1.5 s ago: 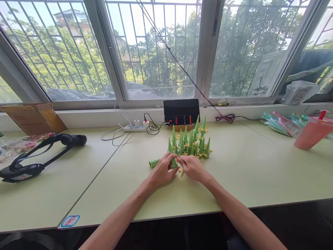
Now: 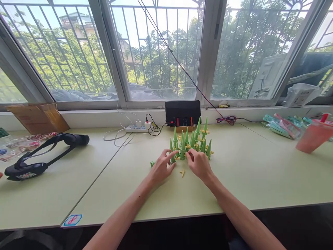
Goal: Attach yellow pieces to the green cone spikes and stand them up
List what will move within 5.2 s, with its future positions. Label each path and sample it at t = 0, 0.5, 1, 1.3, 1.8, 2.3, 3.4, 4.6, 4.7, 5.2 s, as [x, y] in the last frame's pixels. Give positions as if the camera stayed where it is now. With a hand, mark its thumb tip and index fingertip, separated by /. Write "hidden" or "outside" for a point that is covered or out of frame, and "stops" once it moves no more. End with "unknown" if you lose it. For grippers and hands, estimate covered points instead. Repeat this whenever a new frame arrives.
green cone spike: [153, 164] [162, 161] [159, 152] [160, 155] [169, 167] [172, 166] stops
small yellow valve piece: [183, 173] [183, 173] [183, 173] [183, 172] [180, 166] [178, 160] [177, 162] stops
left hand: [174, 163]/[178, 152] [164, 159]/[161, 162] [162, 151]/[158, 156] [164, 150]/[160, 154] [175, 162]/[169, 163] [176, 165]/[176, 168] [176, 160]/[176, 165] stops
right hand: [187, 153]/[190, 159] [191, 157]/[194, 163] [183, 174]/[185, 172] [183, 174]/[188, 172] [182, 165]/[184, 171] [180, 160]/[180, 163] [181, 162]/[181, 166] [180, 163]/[184, 170] stops

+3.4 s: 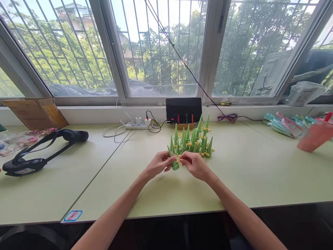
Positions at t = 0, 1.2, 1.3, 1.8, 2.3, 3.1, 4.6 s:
right hand: [181, 160]/[181, 164] [180, 161]/[185, 167] [181, 162]/[187, 168] [180, 160]/[185, 167] [178, 161]/[182, 165] [182, 156]/[188, 164] [181, 160]/[184, 167]

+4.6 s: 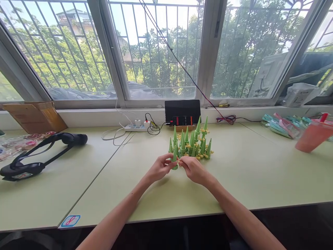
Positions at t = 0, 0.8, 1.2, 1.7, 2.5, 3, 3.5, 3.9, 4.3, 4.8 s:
right hand: [180, 162]/[183, 169] [178, 163]/[177, 160] [178, 163]/[178, 164] [181, 160]/[185, 168] [180, 159]/[180, 159] [180, 160]/[180, 163] [182, 160]/[183, 168] [181, 159]/[183, 167] [180, 161]/[176, 159] [180, 162]/[180, 167]

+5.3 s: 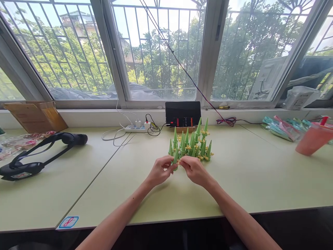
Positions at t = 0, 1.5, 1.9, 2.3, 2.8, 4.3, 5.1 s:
right hand: [181, 162]/[186, 169] [179, 164]/[177, 166] [180, 162]/[183, 171] [181, 160]/[185, 170] [181, 157]/[185, 168] [181, 162]/[189, 168] [180, 163]/[185, 172]

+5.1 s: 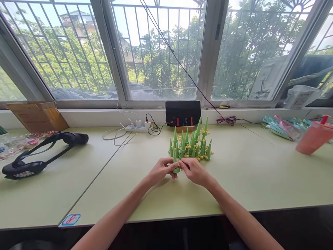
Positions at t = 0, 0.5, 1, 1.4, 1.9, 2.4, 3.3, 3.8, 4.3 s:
green cone spike: [176, 166] [176, 165] [174, 163] [173, 167] [175, 176] [175, 178] [173, 171] stops
small yellow valve piece: hidden hidden hidden hidden hidden [175, 166] [174, 161] [174, 159] hidden
small yellow valve piece: [179, 164] [179, 164] [179, 160] [177, 167] [180, 177] [180, 181] [178, 174] stops
left hand: [179, 164]/[180, 169] [179, 163]/[181, 169] [177, 160]/[178, 166] [179, 166]/[173, 171] [181, 174]/[171, 178] [181, 174]/[172, 179] [176, 163]/[170, 172] [174, 160]/[173, 159] [171, 153]/[169, 157]
right hand: [180, 162]/[185, 171] [179, 163]/[183, 171] [183, 157]/[185, 165] [193, 155]/[195, 162] [198, 162]/[200, 168] [199, 163]/[198, 166] [195, 166]/[195, 170] [188, 167]/[189, 170] [187, 165]/[188, 169]

